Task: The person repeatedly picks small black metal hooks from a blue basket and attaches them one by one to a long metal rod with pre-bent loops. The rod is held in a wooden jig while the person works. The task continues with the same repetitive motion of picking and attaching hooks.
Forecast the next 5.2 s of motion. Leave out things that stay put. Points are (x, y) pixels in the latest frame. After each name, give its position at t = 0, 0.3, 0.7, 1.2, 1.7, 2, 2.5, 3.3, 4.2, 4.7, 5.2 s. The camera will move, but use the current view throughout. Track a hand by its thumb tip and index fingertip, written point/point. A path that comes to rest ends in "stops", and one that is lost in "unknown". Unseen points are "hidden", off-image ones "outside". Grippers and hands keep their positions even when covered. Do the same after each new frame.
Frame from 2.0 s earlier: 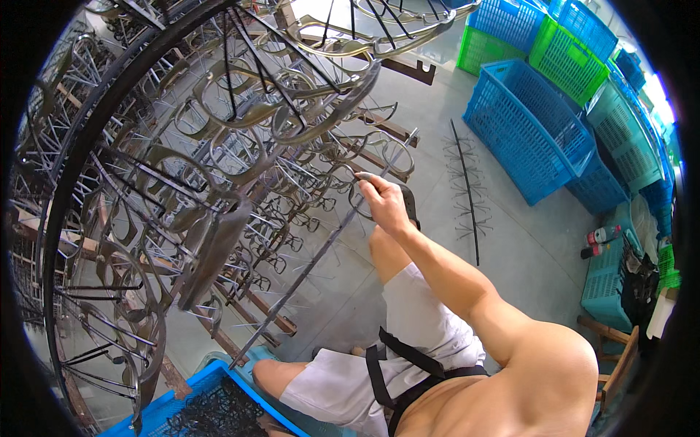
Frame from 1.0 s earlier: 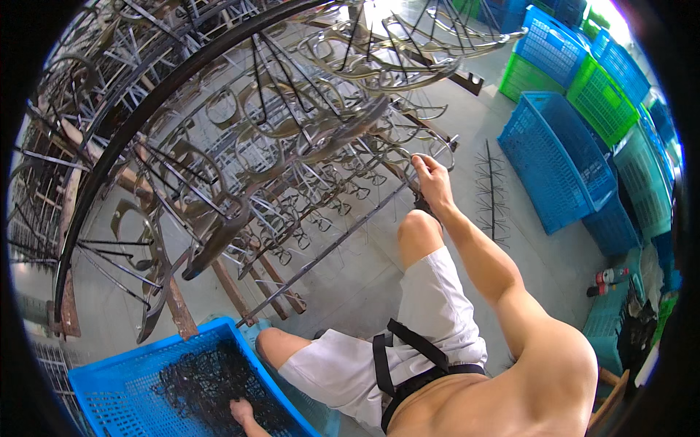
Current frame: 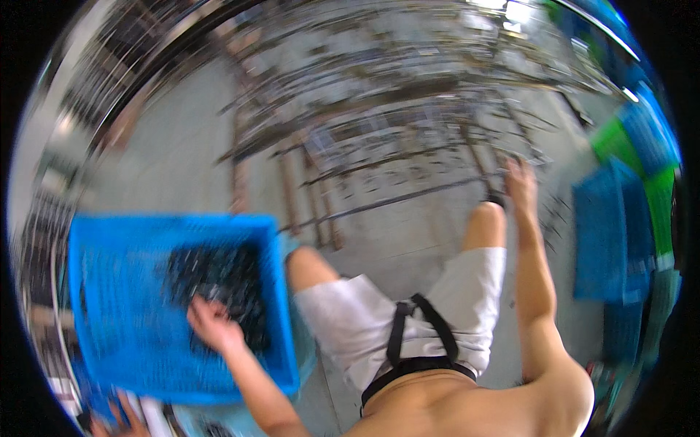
dark eyeglass frame: (215, 305) (250, 300) (357, 272) (481, 183) (480, 180) (482, 180) (485, 183) (476, 183) (487, 181) (487, 176) (487, 176)
dark eyeglass frame: hidden (250, 310) (342, 306) (407, 305) (413, 296) (414, 298) (411, 298) (415, 298) (408, 272) (448, 197) (443, 183)
dark eyeglass frame: hidden (208, 285) (265, 269) (417, 267) (413, 258) (418, 262) (415, 262) (419, 263) (391, 232) (375, 259) (373, 266)
left hand: (197, 294)/(200, 292) (217, 299)/(223, 290) (288, 281)/(303, 274) (399, 285)/(407, 285) (409, 312)/(410, 277) (411, 308)/(409, 280) (407, 306)/(406, 282) (410, 301)/(409, 279) (404, 284)/(403, 272) (392, 285)/(376, 259) (376, 289)/(375, 280)
right hand: (510, 166)/(515, 157) (387, 253)/(388, 222) (382, 267)/(376, 255) (491, 175)/(488, 170) (487, 172)/(483, 166) (490, 174)/(484, 168) (493, 179)/(488, 173) (481, 181)/(478, 169) (486, 192)/(501, 180) (459, 188)/(454, 179) (453, 175)/(446, 174)

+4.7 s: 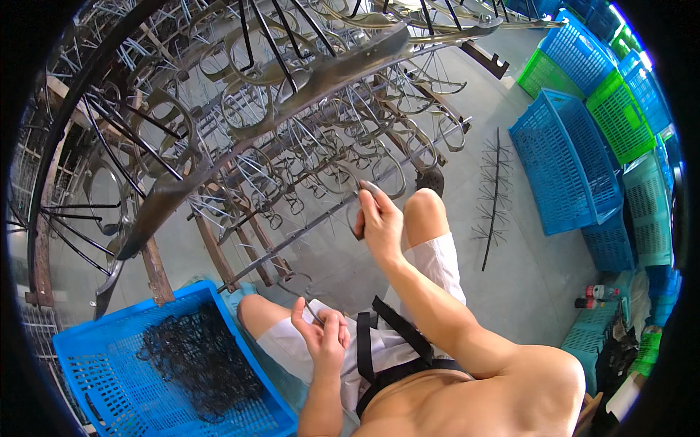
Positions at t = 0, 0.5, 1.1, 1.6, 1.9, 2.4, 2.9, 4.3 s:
dark eyeglass frame: (355, 208) (347, 194) (334, 200) (343, 199) stops
dark eyeglass frame: (304, 297) (310, 300) (325, 305) (323, 304) (322, 255) (310, 217) (310, 219) (306, 227)
left hand: (330, 316)/(305, 297) (320, 321)/(317, 313) (300, 323)/(304, 315) (300, 317)/(302, 309) (245, 309)/(246, 293) (231, 334)/(223, 334) (244, 353)/(240, 342) (228, 333)/(228, 325)
right hand: (363, 195)/(357, 185) (355, 181)/(348, 183) (337, 193)/(339, 183) (347, 218)/(354, 186) (323, 254)/(317, 250) (318, 209)/(317, 200) (317, 206)/(311, 201) (311, 241)/(320, 212)

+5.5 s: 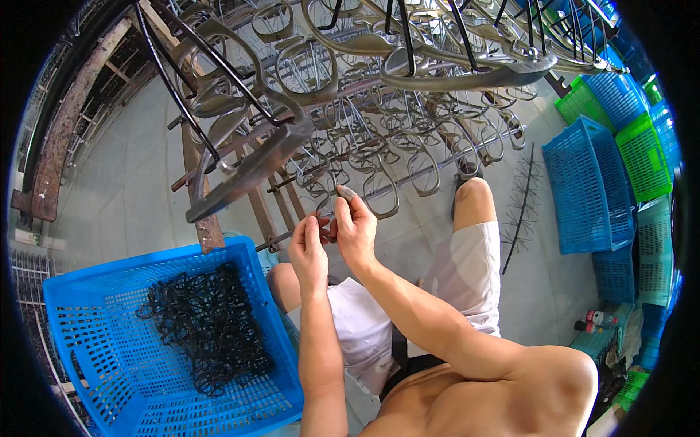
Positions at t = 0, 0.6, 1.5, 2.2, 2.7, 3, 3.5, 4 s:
dark eyeglass frame: (331, 210) (326, 213) (326, 215) (323, 215) (329, 213) (326, 210) (325, 213) (352, 224)
left hand: (309, 220)/(319, 214) (314, 218)/(323, 221) (300, 191)/(307, 198) (304, 193)/(304, 203) (297, 198)/(308, 201) (300, 209)/(309, 209) (303, 191)/(311, 199) (334, 224)/(338, 225)
right hand: (339, 199)/(335, 190) (332, 205)/(332, 192) (333, 207)/(332, 195) (332, 208)/(329, 197) (339, 204)/(338, 192) (335, 204)/(334, 192) (333, 207)/(334, 194) (357, 209)/(356, 206)

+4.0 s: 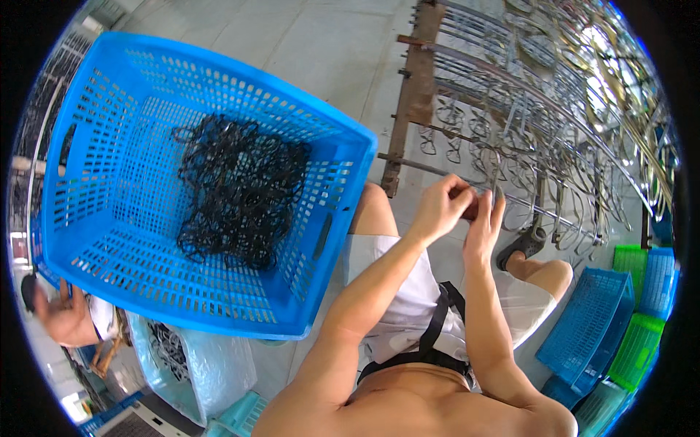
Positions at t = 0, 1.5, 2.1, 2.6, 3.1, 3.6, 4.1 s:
dark eyeglass frame: hidden (403, 248) (598, 243) (593, 225) (589, 225) (588, 225) (589, 241)
dark eyeglass frame: hidden (386, 283) (499, 299) (510, 296) (527, 275) (546, 279) (558, 265)
long metal rod with wire prongs: (505, 197) (490, 190) stops
left hand: (471, 191)/(468, 194) (395, 255)/(393, 262) (496, 282)/(502, 268) (512, 280)/(509, 280) (518, 278)/(519, 260) (538, 270)/(539, 274) (541, 280)/(546, 272)
right hand: (489, 194)/(485, 191) (416, 277)/(419, 242) (605, 255)/(602, 249) (598, 234)/(595, 230) (593, 229)/(590, 224) (593, 229)/(591, 225) (585, 251)/(592, 251)

